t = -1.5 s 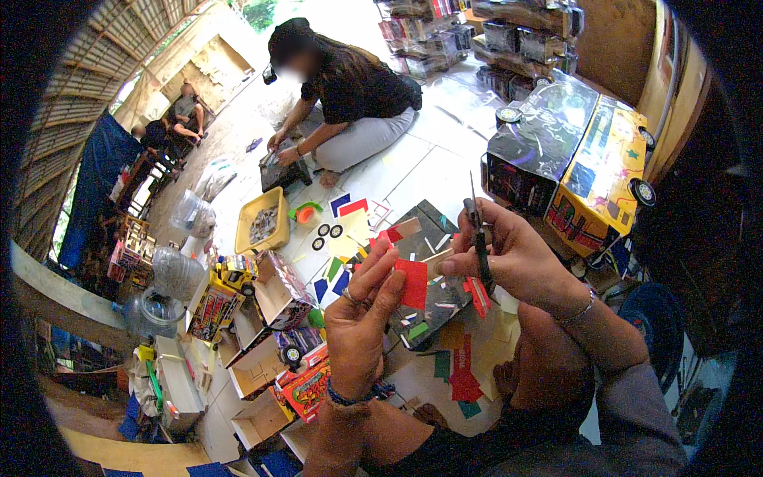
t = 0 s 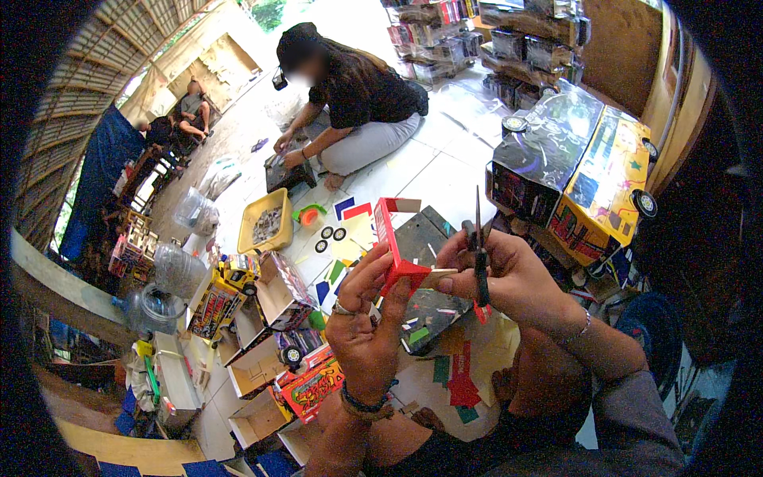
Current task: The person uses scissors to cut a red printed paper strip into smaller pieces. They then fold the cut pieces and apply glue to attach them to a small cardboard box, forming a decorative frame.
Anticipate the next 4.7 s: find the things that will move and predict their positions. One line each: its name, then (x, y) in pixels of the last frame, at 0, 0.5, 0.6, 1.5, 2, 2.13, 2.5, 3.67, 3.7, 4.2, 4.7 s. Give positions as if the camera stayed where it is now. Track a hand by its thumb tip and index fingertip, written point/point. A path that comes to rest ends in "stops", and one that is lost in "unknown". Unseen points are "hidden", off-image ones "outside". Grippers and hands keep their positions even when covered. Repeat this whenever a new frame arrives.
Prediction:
red printed frame piece with wooden legs: (389, 244) (380, 228) (380, 218) (379, 211) (378, 222) (389, 243) (384, 252) hidden hidden hidden hidden
black-handled scissors: (479, 250) (467, 288) (465, 298) (456, 320) (464, 312) (473, 267) (426, 303) (421, 312) (420, 311) (426, 304) (420, 308)
left hand: (406, 286)/(388, 256) (403, 291)/(375, 259) (401, 291)/(369, 254) (401, 293)/(364, 251) (402, 299)/(357, 246) (428, 308)/(354, 245) (467, 338)/(426, 262) (445, 340)/(435, 275) (443, 340)/(434, 274) (441, 339)/(432, 273) (441, 338)/(428, 272)
right hand: (444, 289)/(443, 261) (453, 299)/(435, 279) (446, 299)/(437, 283) (439, 304)/(436, 295) (441, 298)/(439, 285) (439, 285)/(436, 266) (442, 321)/(424, 296) (429, 323)/(416, 310) (429, 322)/(418, 309) (429, 321)/(416, 311) (424, 319)/(413, 307)

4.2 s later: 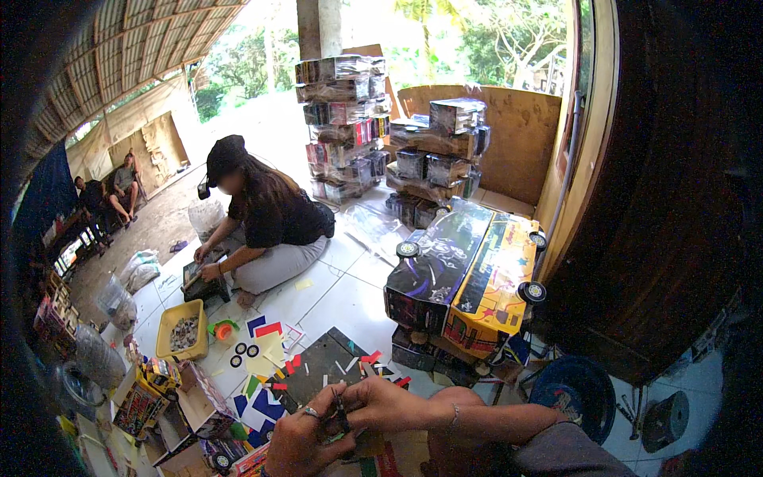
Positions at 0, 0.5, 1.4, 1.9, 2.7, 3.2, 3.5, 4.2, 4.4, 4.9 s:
red printed frame piece with wooden legs: hidden hidden hidden (312, 361) (284, 344) (297, 385) (350, 412) (381, 430) stops
black-handled scissors: (339, 411) (334, 415) (330, 412) (372, 357) (370, 412) (378, 436) (401, 447) (415, 459) (411, 461) (405, 460)
left hand: (356, 438)/(340, 387) (357, 437)/(336, 385) (353, 434)/(330, 383) (295, 395)/(269, 378) (280, 385)/(285, 370) (289, 391)/(293, 376) (339, 415)/(345, 397) (373, 433)/(383, 417) stops
right hand: (343, 425)/(331, 418) (339, 423)/(328, 415) (335, 421)/(322, 412) (361, 376)/(349, 364) (354, 396)/(345, 388) (370, 437)/(357, 430) (436, 447)/(427, 435) (457, 466)/(452, 441) (450, 468)/(454, 440) (441, 467)/(441, 443)

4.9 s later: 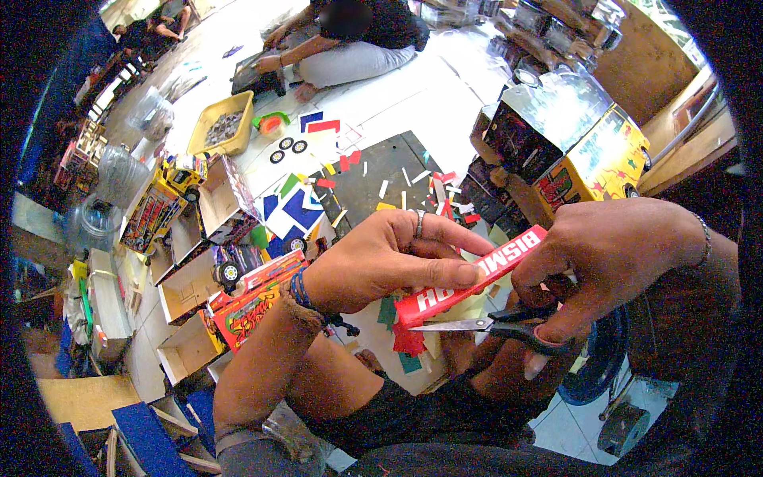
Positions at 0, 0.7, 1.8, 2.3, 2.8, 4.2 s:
red printed frame piece with wooden legs: (475, 277) (479, 283) (439, 195) (454, 163) (440, 192) (361, 158)
black-handled scissors: (494, 326) (498, 330) (456, 172) (460, 158) (427, 177) (408, 205)
left hand: (476, 273)/(481, 256) (479, 282)/(488, 262) (327, 153)/(335, 154) (364, 177)/(361, 157) (347, 178)/(336, 165) (381, 185)/(338, 132)
right hand: (545, 355)/(544, 317) (554, 347)/(532, 320) (479, 214)/(485, 165) (486, 199)/(510, 147) (437, 221)/(465, 167) (426, 256)/(424, 200)

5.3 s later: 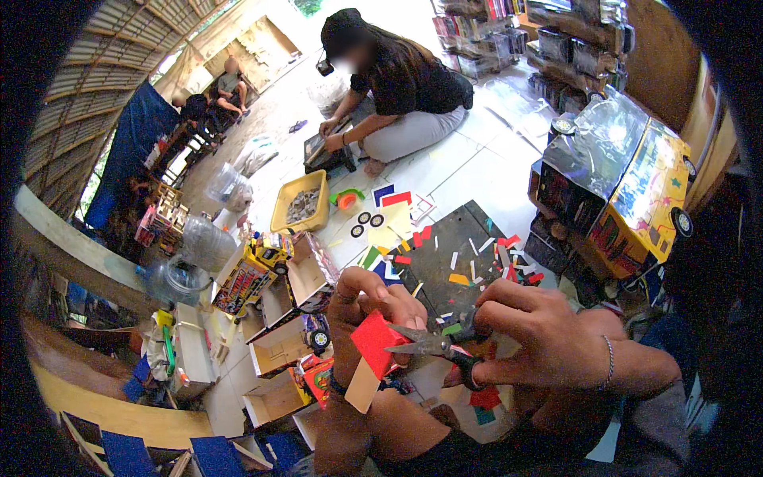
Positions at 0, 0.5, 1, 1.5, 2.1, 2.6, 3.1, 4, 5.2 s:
red printed frame piece with wooden legs: (379, 347) (381, 345) (380, 342) (397, 337) (470, 273) (476, 298) (483, 296) (487, 299) (492, 305)
black-handled scissors: (446, 346) (441, 349) (445, 344) (447, 325) (484, 292) (496, 319) (497, 326) (490, 326) (501, 344)
left hand: (389, 326)/(374, 296) (391, 339)/(378, 297) (382, 342)/(374, 292) (398, 347)/(383, 277) (429, 296)/(362, 230) (442, 328)/(417, 284) (444, 332)/(434, 298) (449, 335)/(440, 303) (432, 329)/(414, 243)
right hand: (475, 378)/(475, 329) (473, 374)/(484, 329) (479, 370)/(487, 331) (460, 364)/(450, 305) (499, 294)/(522, 251) (494, 311)/(514, 281) (500, 312)/(504, 288) (508, 311)/(494, 278) (510, 330)/(511, 321)

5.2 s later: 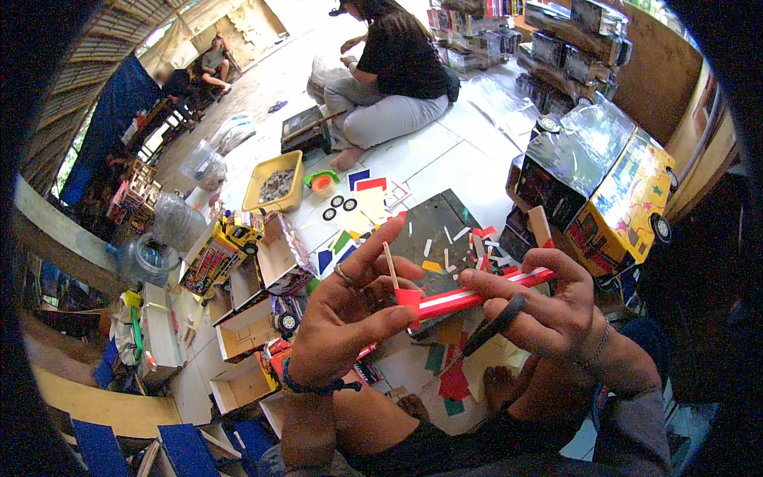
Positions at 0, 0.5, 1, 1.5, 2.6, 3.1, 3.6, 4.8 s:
red printed frame piece with wooden legs: (475, 293) (476, 290) (444, 303) (438, 335) (446, 329) (441, 324) (443, 229) (488, 225)
black-handled scissors: (483, 334) (473, 334) (483, 344) (468, 350) (462, 346) (473, 332) (506, 229) (525, 241)
left hand: (411, 316)/(394, 226) (426, 311)/(397, 226) (400, 281)/(402, 241) (394, 308)/(402, 260) (401, 300)/(408, 253) (392, 297)/(399, 250) (362, 274)/(335, 235) (433, 264)/(408, 221)
right hand: (491, 321)/(494, 310) (496, 314)/(492, 309) (492, 330)/(494, 301) (497, 375)/(502, 349) (503, 359)/(501, 342) (507, 348)/(501, 329) (482, 238)/(476, 230) (475, 254)/(512, 190)

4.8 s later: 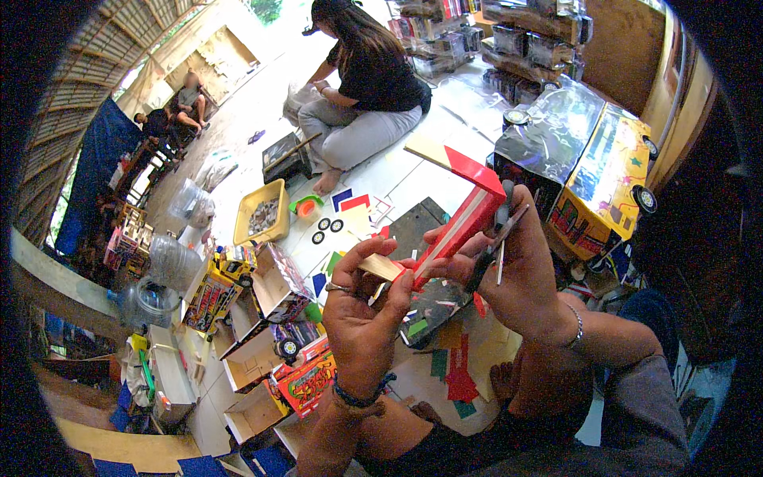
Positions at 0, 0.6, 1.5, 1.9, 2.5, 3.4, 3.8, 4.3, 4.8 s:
red printed frame piece with wooden legs: (455, 231) (452, 254) (453, 215) (448, 235) (432, 257) (412, 355) (430, 363) (424, 363) (401, 314)
black-handled scissors: (494, 241) (494, 269) (500, 197) (482, 209) (464, 224) (436, 253) (410, 287) (420, 291) (435, 247)
left hand: (408, 277)/(378, 239) (399, 270)/(376, 238) (409, 277)/(390, 238) (427, 308)/(436, 290) (436, 313)/(429, 282) (377, 272)/(394, 268) (457, 332)/(428, 256) (448, 327)/(435, 297) (360, 253)/(355, 240)
right hand: (446, 262)/(474, 193) (446, 286)/(478, 189) (451, 228)/(475, 195) (445, 228)/(463, 225) (433, 236)/(436, 254) (436, 285)/(439, 263) (435, 310)/(417, 281) (442, 311)/(418, 281) (434, 280)/(420, 279)

